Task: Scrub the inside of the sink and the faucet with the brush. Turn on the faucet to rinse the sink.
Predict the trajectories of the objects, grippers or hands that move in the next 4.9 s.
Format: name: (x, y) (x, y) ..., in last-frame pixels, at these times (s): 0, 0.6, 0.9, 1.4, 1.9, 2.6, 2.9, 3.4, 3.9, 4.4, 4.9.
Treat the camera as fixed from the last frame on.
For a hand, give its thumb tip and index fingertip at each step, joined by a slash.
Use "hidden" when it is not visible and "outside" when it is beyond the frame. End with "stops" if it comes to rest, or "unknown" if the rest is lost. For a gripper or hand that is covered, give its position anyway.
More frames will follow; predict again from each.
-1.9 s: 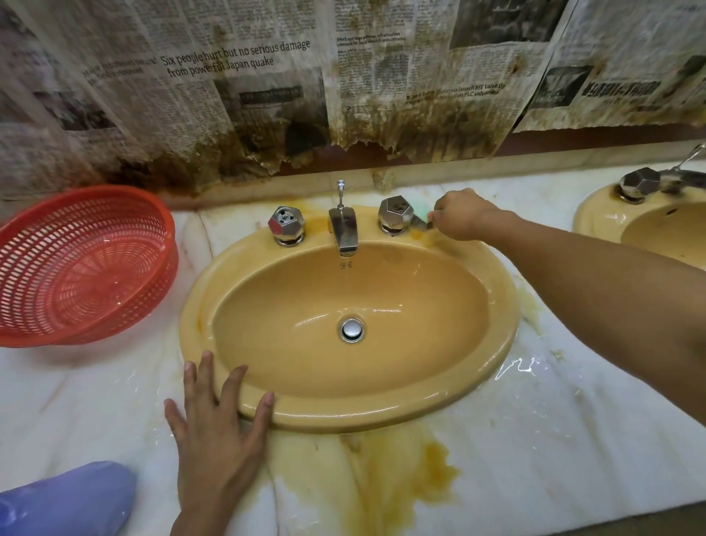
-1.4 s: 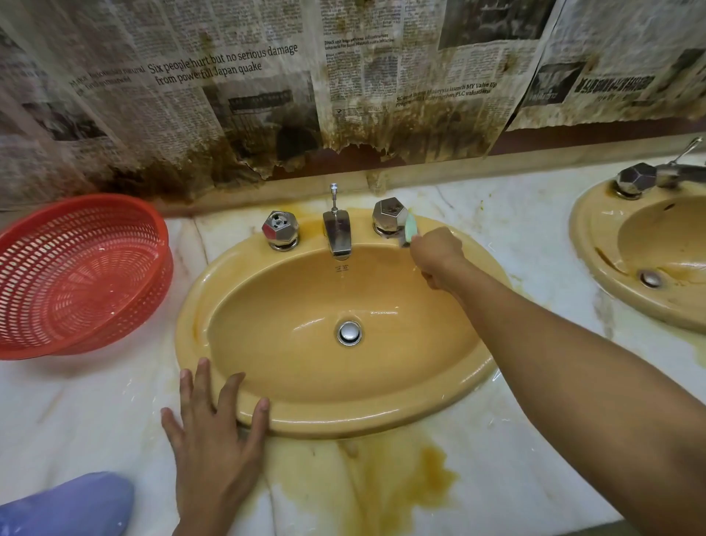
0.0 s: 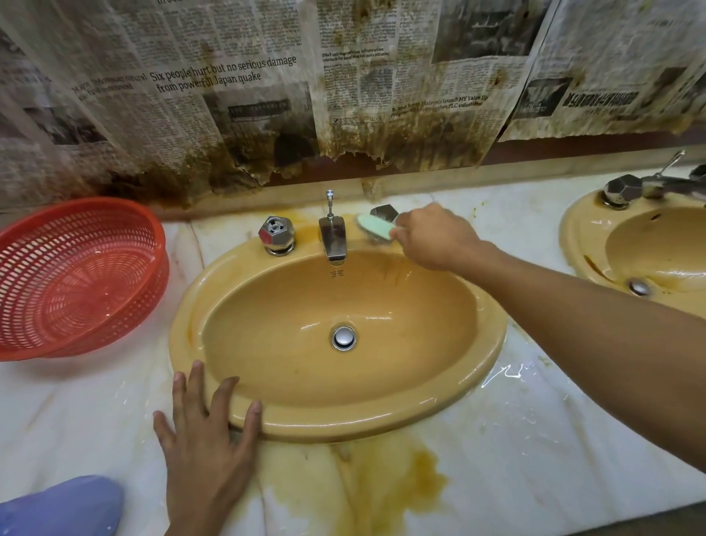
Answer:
mint green scrub brush: (385, 230) (414, 228) (411, 217) (409, 214) (474, 255) (492, 332) (367, 395) (178, 468) (166, 461) (153, 462) (153, 462)
left hand: (254, 407)/(238, 385) (254, 406)/(238, 385) (253, 408)/(235, 387) (251, 408)/(236, 388) (250, 408)/(238, 393) (246, 408)/(239, 391) (236, 487)/(234, 443) outside outside (227, 490)/(231, 452) (291, 390)/(281, 394)
right hand: (397, 225)/(402, 231) (419, 222)/(422, 231) (417, 209)/(423, 218) (406, 208)/(410, 218) (486, 252)/(486, 265) (506, 335)/(505, 346) (388, 431)/(375, 413) (226, 511)/(201, 483) (204, 497)/(190, 458) (342, 380)/(340, 344) (430, 267)/(434, 242)

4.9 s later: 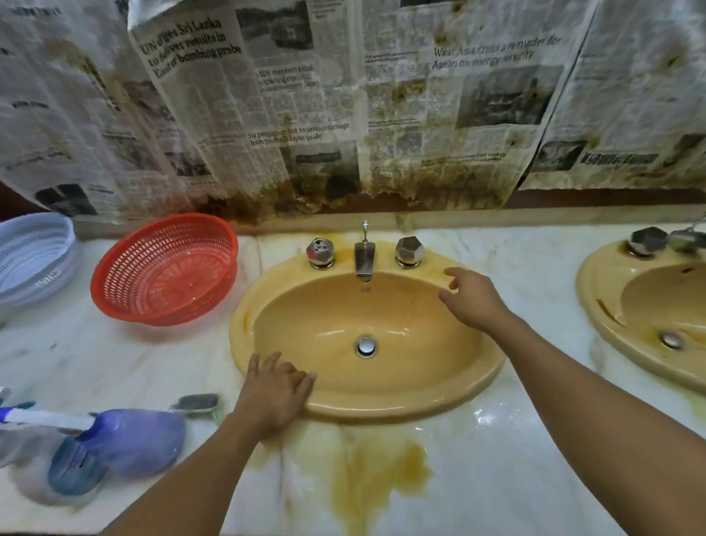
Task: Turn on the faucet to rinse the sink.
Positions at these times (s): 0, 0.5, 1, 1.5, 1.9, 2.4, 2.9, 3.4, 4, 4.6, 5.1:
left hand: (314, 373)/(307, 380) (311, 369)/(300, 382) (313, 370)/(305, 377) (314, 369)/(308, 377) (314, 368)/(305, 376) (312, 367)/(310, 374) (314, 370)/(333, 357) (349, 366)/(358, 341) (336, 355)/(350, 329) (336, 323)/(356, 302) (321, 358)/(335, 330)
right hand: (440, 291)/(447, 271) (409, 251)/(407, 250) (413, 250)/(402, 247) (415, 256)/(394, 252) (406, 256)/(397, 256) (409, 262)/(403, 256) (372, 301)/(358, 304) (374, 292)/(362, 319) (383, 294)/(363, 315) (387, 282)/(365, 306) (387, 300)/(364, 307)

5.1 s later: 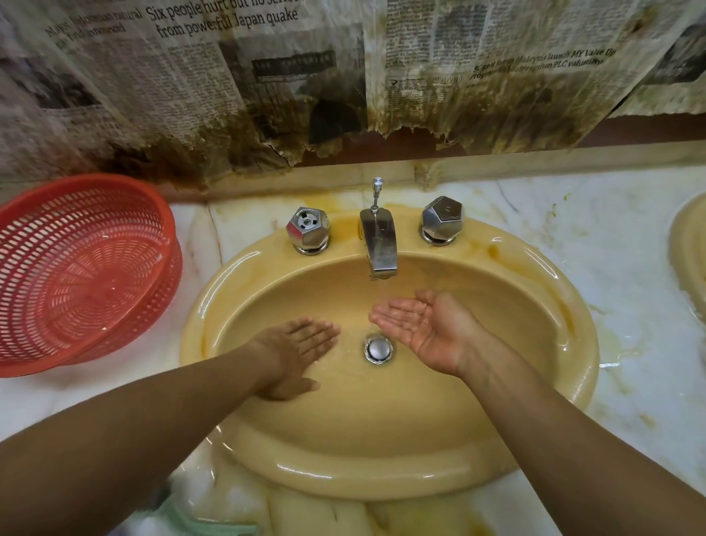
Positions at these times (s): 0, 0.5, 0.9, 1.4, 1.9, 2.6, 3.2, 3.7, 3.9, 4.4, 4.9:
left hand: (321, 376)/(335, 331) (313, 362)/(330, 320) (311, 372)/(321, 332) (306, 381)/(307, 338) (306, 389)/(317, 350) (346, 398)/(346, 360) (332, 420)/(328, 391) (303, 409)/(302, 388) (304, 407)/(302, 373) (384, 431)/(380, 413) (337, 417)/(333, 399)
right hand: (412, 296)/(380, 309) (399, 302)/(374, 309) (369, 305)/(348, 320) (327, 331)/(318, 353) (401, 304)/(379, 310) (347, 314)/(328, 342) (377, 315)/(361, 341) (406, 280)/(384, 292) (392, 295)/(368, 310) (475, 310)/(464, 336) (413, 339)/(397, 367)

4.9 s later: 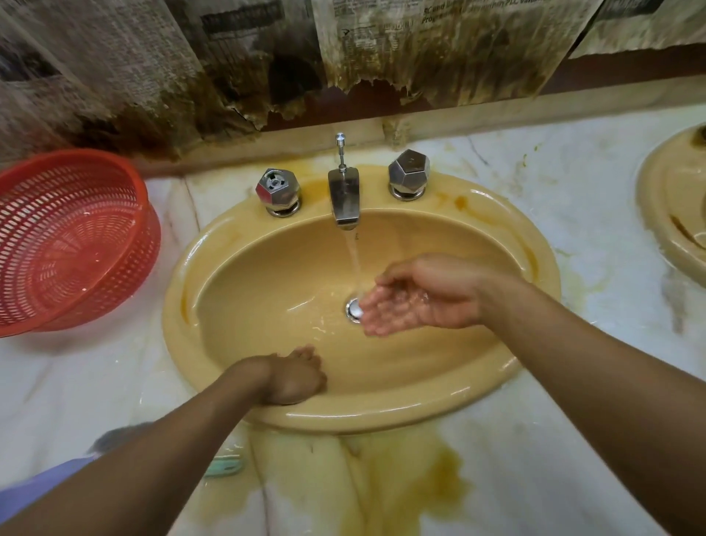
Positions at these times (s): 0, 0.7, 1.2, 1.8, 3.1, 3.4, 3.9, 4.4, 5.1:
left hand: (316, 368)/(315, 355) (357, 253)/(369, 258) (360, 285)/(374, 308) (360, 239)/(375, 238) (372, 265)/(392, 272) (337, 265)/(359, 268) (420, 261)/(447, 269) (373, 255)/(394, 253) (367, 257)/(388, 256)
right hand: (378, 286)/(364, 312) (459, 321)/(480, 340) (373, 376)/(377, 367) (428, 368)/(420, 365) (439, 346)/(443, 331) (469, 338)/(476, 315) (452, 311)/(436, 274) (445, 354)/(439, 339) (449, 322)/(436, 280)

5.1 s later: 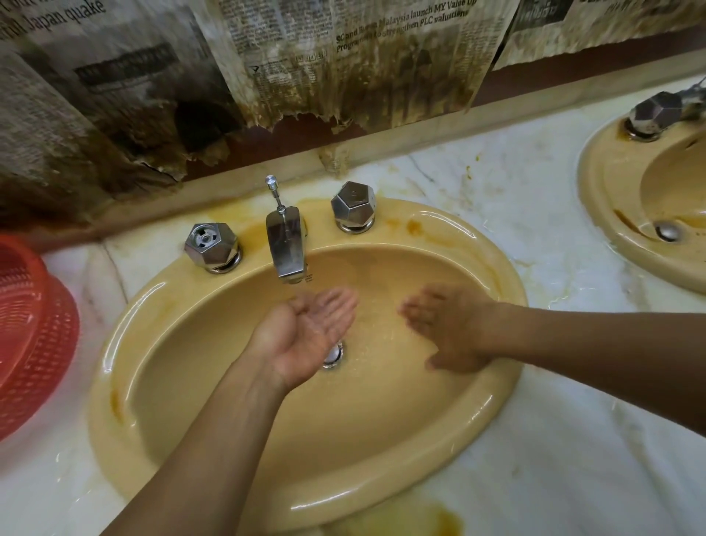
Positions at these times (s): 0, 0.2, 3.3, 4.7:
left hand: (323, 304)/(347, 298) (287, 287)/(315, 275) (287, 318)/(315, 294) (248, 391)/(259, 338)
right hand: (423, 355)/(403, 309) (373, 299)/(336, 279) (343, 287)/(314, 287) (325, 298)/(301, 306)

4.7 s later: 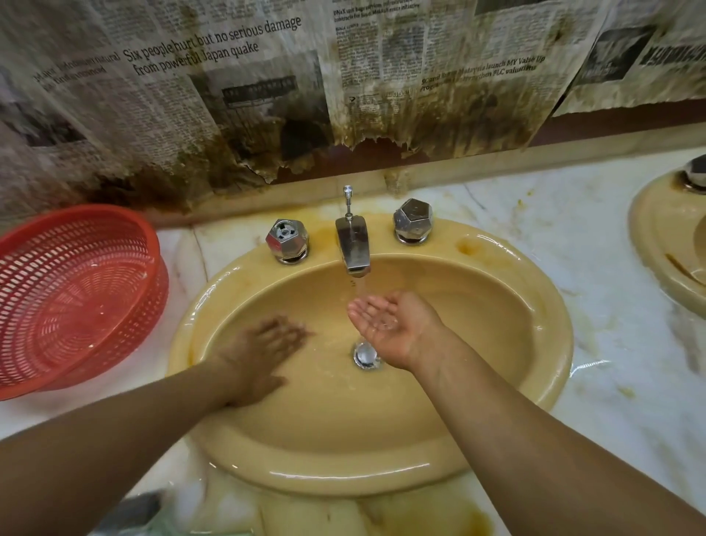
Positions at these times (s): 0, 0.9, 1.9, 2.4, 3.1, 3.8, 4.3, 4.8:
left hand: (295, 375)/(309, 329) (351, 249)/(366, 231) (329, 211)/(331, 177) (338, 216)/(356, 206) (338, 205)/(362, 214) (348, 196)/(368, 209) (268, 276)/(281, 259) (263, 268)/(266, 239)
right hand: (380, 297)/(360, 299) (385, 277)/(367, 276) (371, 217)/(350, 221) (380, 287)/(360, 288) (385, 289)/(360, 291) (381, 285)/(356, 294) (346, 234)/(350, 259) (376, 292)/(354, 302)

